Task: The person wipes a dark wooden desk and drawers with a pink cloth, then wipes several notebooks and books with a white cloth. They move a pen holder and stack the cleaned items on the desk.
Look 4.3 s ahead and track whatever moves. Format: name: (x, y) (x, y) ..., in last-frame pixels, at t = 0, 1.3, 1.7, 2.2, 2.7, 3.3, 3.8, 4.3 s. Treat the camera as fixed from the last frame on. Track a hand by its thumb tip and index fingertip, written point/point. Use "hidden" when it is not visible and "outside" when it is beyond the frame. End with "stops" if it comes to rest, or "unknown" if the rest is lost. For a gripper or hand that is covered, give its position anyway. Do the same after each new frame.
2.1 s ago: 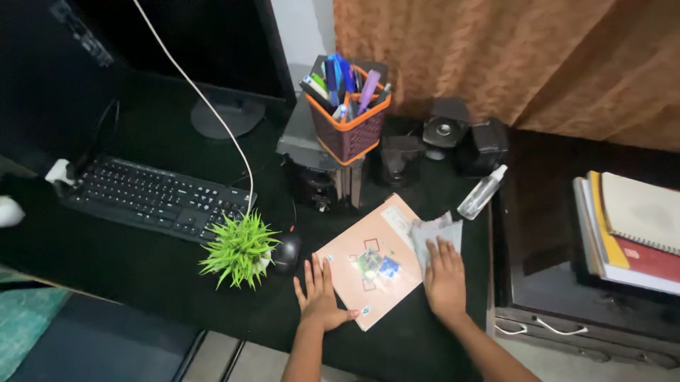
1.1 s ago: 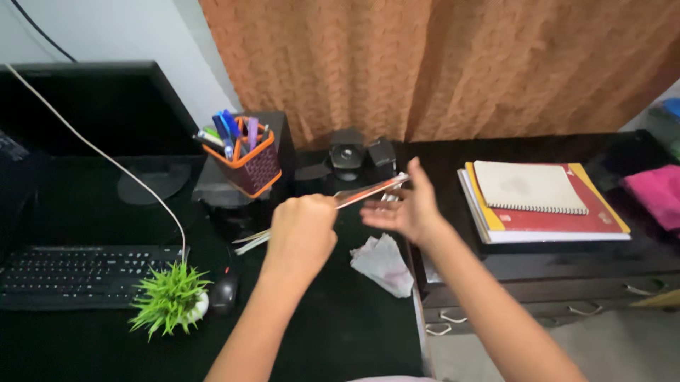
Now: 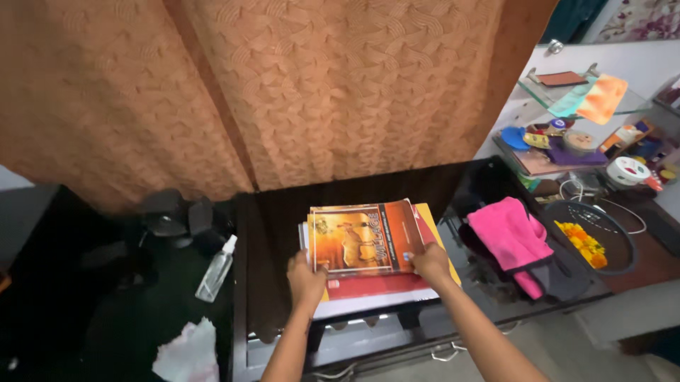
peach and orange wildlife notebook: (365, 239) (392, 250) (397, 243) (390, 241) (422, 230) (418, 214) (428, 186) (376, 161)
pink cloth: (515, 242) (424, 216) (437, 206) (429, 228) (503, 239) (399, 245) (465, 184) (459, 184)
left hand: (324, 265)/(309, 251) (371, 269)/(345, 262) (358, 260)/(339, 242) (354, 257)/(337, 240) (411, 281)/(397, 243) (385, 272)/(389, 248) (392, 215)/(385, 215) (325, 183)/(321, 183)
right hand: (409, 256)/(420, 257) (410, 240)/(421, 210) (422, 230)/(427, 206) (406, 247)/(411, 221) (488, 244)/(496, 214) (395, 253)/(392, 225) (462, 181)/(480, 170) (453, 175)/(474, 168)

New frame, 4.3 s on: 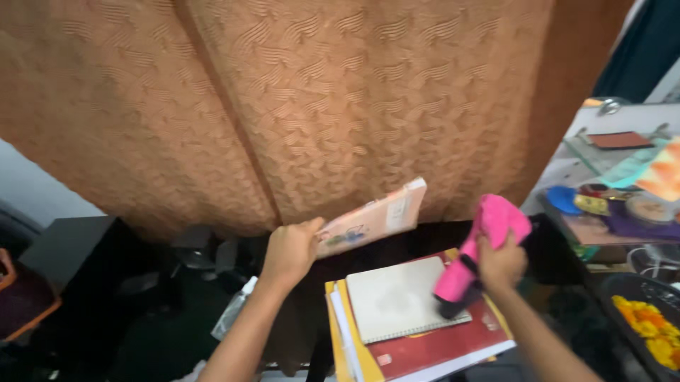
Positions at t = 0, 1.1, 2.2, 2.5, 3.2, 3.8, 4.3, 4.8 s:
peach and orange wildlife notebook: (370, 222) (316, 255) (319, 250) stops
pink cloth: (483, 246) (479, 299) (483, 290) (420, 317) (525, 292) (425, 305) (505, 306) (505, 306)
small spiral notebook with blue cover: (402, 299) (402, 299) (407, 299) (435, 284) (412, 283) (402, 320) (382, 255) (310, 222)
left hand: (323, 233)/(320, 232) (285, 297)/(296, 269) (372, 309)/(359, 282) (369, 316)/(361, 283) (377, 314)/(389, 293) (372, 311)/(369, 302) (315, 277)/(330, 258) (271, 254)/(281, 233)
right hand: (477, 236)/(506, 230) (380, 273)/(365, 256) (458, 294)/(464, 265) (401, 334)/(389, 302) (517, 291)/(520, 261) (414, 326)/(406, 289) (441, 239)/(454, 232) (362, 222)/(363, 217)

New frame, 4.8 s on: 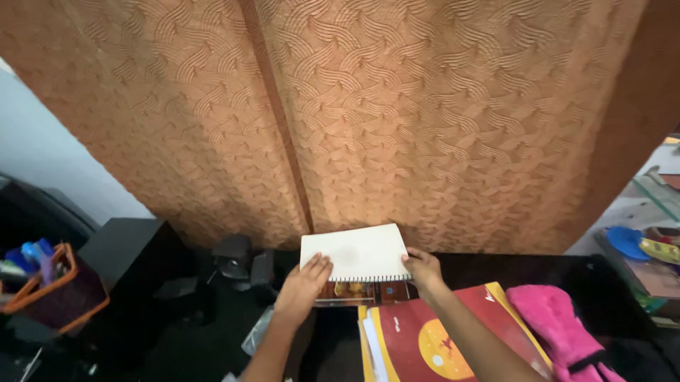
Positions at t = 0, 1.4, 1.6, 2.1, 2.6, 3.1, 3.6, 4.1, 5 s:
pink cloth: (558, 331) (558, 331) (558, 331) (558, 331) (557, 320) (506, 343) (486, 378) (459, 379) (601, 365)
small spiral notebook with blue cover: (355, 255) (342, 284) (340, 280) (355, 290) (391, 283) stops
red and yellow notebook: (452, 342) (452, 342) (452, 342) (452, 342) (475, 377) (476, 381) (476, 380) (500, 363) (474, 362)
left hand: (318, 285)/(329, 264) (310, 311)/(322, 299) (313, 321)/(320, 299) (337, 329)/(338, 302) (404, 357)/(382, 326) (402, 354)/(389, 328) (400, 348)/(389, 323) (390, 342)/(386, 314) (404, 337)/(395, 339)
right hand: (404, 257)/(404, 252) (384, 326)/(384, 310) (381, 319)/(383, 296) (449, 320)/(456, 300) (543, 336)/(563, 297) (475, 362)/(482, 325) outside/(453, 356) outside/(427, 351) (505, 341)/(535, 335)

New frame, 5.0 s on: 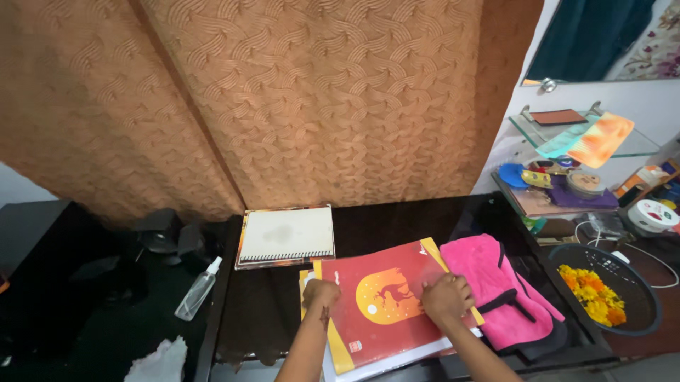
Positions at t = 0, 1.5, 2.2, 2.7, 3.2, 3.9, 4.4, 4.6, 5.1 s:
pink cloth: (501, 292) (483, 274) (484, 287) (484, 287) (484, 287) (484, 287) (424, 267) (370, 308) (443, 307)
red and yellow notebook: (390, 300) (382, 271) (303, 214) (284, 251) (283, 255) (282, 244) stops
white laminated sheet: (393, 362) (393, 362) (393, 362) (393, 362) (393, 362) (393, 362) (371, 301) (405, 292) (390, 310)
left hand: (335, 287)/(328, 290) (339, 315)/(341, 291) (230, 201)/(232, 204) (238, 250)/(226, 250) (237, 264)/(228, 244) (312, 294)/(302, 277) (327, 321)/(323, 296) (325, 320)/(326, 299) (334, 315)/(334, 295)
right hand: (426, 282)/(452, 273) (459, 275)/(469, 248) (385, 227)/(385, 207) (339, 239)/(340, 241) (340, 255)/(343, 261) (411, 266)/(433, 248) (404, 286)/(427, 255) (344, 343)/(340, 306) (404, 322)/(410, 295)

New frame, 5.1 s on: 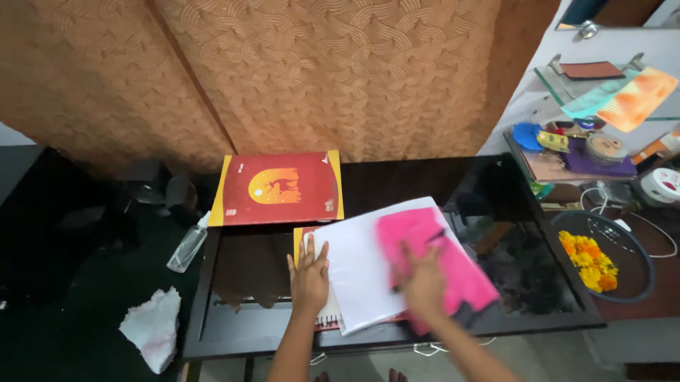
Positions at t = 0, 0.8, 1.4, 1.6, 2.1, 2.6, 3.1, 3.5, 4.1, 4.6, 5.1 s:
pink cloth: (433, 260) (550, 311) (550, 311) (550, 311) (493, 209) (332, 277) (401, 218) (463, 231) (468, 239) stops
white laminated sheet: (372, 265) (383, 251) (395, 227) (407, 249) (398, 241) (370, 220) (340, 246) (336, 223) (320, 221) (280, 193) (279, 200)
left hand: (327, 262)/(327, 242) (369, 342)/(373, 277) (355, 198)/(348, 192) (333, 183)/(317, 169) (347, 238)/(341, 223) (336, 304)/(338, 286) (313, 309)/(343, 285) (289, 260)/(307, 248) (223, 112)/(235, 96) (192, 203)/(210, 192) (238, 236)/(243, 205)
right hand: (396, 269)/(405, 244) (429, 300)/(420, 259) (479, 207)/(476, 198) (468, 183)/(480, 169) (523, 200)/(529, 184) (321, 293)/(323, 251) (398, 213)/(398, 207) (451, 210)/(457, 202) (333, 207)/(329, 212) (337, 196)/(343, 196) (335, 206)/(343, 203)

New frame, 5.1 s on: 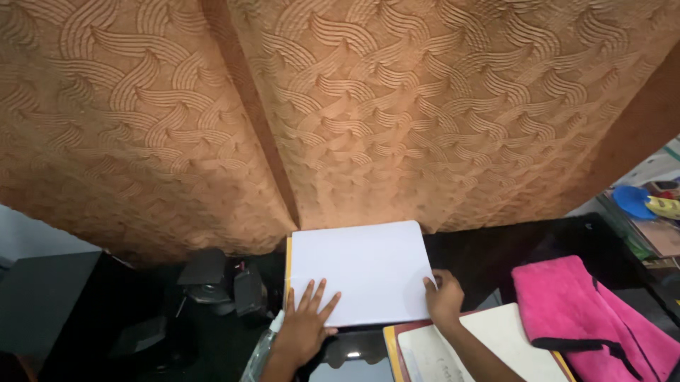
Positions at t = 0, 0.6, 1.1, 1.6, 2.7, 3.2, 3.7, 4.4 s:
pink cloth: (590, 324) (602, 312) (506, 361) (664, 345) (659, 328) outside (630, 332) (632, 328)
large white spiral notebook: (483, 348) (483, 348) outside (493, 355) (501, 348) (521, 332) (496, 353) (489, 335)
left hand: (338, 330)/(340, 291) outside/(410, 341) outside/(413, 354) outside/(450, 379) outside/(451, 356) outside/(448, 351) outside/(432, 342) (492, 344)/(482, 314)
right hand: (425, 280)/(433, 275) (571, 308)/(599, 280) outside/(473, 353) (601, 357)/(605, 338) (611, 317)/(626, 285) outside/(493, 367) (614, 335)/(617, 301) (578, 322)/(568, 279)

